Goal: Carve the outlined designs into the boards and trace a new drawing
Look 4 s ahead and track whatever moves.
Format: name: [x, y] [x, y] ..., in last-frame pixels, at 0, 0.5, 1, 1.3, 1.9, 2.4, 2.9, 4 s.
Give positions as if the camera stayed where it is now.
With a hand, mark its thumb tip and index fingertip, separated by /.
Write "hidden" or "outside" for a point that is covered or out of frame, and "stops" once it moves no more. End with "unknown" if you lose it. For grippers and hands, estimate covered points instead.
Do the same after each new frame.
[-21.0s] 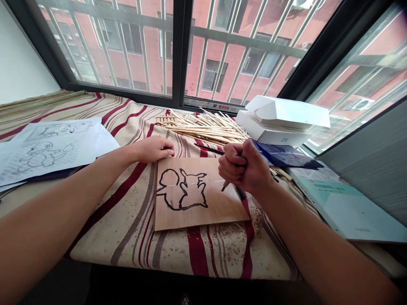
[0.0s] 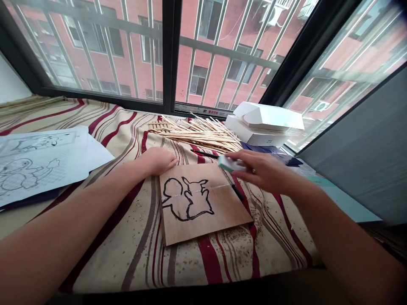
wooden board with black outlined drawing: [202, 201] [202, 203] [200, 201] [200, 200] [189, 190] [192, 185] [193, 187] [200, 190]
small white and green block: [233, 164] [179, 203] [239, 167] [267, 179] [267, 179] [267, 179] [267, 179] hidden
left hand: [178, 159]/[168, 166] [178, 159]/[169, 166] [177, 160]/[169, 166] [183, 162]/[172, 166] [177, 165]/[171, 161] [172, 176]/[166, 173] [167, 195]/[162, 186] [176, 158]/[175, 153]
right hand: [229, 174]/[221, 160] [186, 202]/[176, 184] [236, 174]/[234, 163] [242, 217]/[233, 200] [232, 190]/[233, 187] [224, 200]/[229, 193] [231, 216]/[223, 200] [234, 185]/[227, 179]

